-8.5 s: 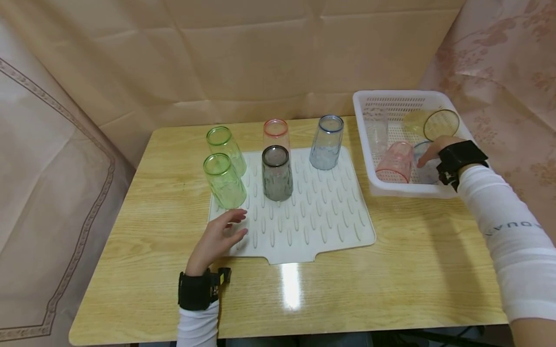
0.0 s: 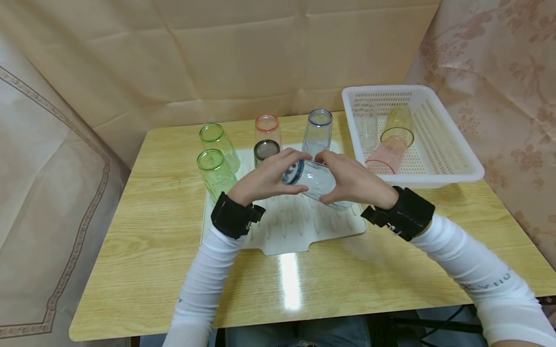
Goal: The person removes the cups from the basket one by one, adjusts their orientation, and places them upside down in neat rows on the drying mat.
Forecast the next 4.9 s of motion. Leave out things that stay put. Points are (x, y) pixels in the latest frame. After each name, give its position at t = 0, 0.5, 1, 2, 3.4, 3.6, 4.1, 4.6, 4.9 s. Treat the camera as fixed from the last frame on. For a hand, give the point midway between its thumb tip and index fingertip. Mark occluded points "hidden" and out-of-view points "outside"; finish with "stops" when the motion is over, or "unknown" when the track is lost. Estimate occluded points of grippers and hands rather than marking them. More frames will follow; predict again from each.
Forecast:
translucent blue cup: (317, 181) (316, 175) (323, 171) (318, 165) (322, 165) stops
left hand: (310, 174) (313, 169) (319, 162) (322, 153) (333, 157) (333, 156) (335, 156) (333, 149) (318, 142)
right hand: (319, 180) (319, 177) (332, 174) (340, 195) (347, 209) (348, 210) (346, 216) (350, 213) (354, 209)

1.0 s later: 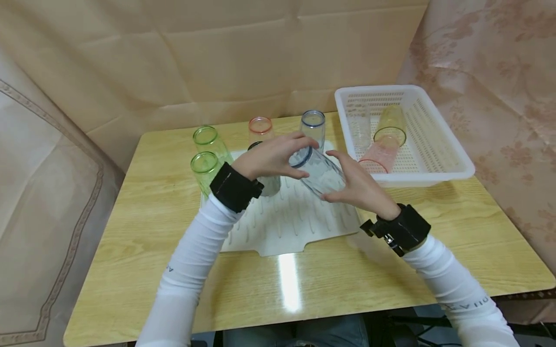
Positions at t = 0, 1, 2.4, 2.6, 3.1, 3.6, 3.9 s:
left hand: (313, 162) (315, 154) (327, 158) (327, 156) (329, 156) (327, 149) (312, 143)
right hand: (326, 175) (335, 195) (342, 209) (342, 210) (340, 216) (345, 213) (349, 209)

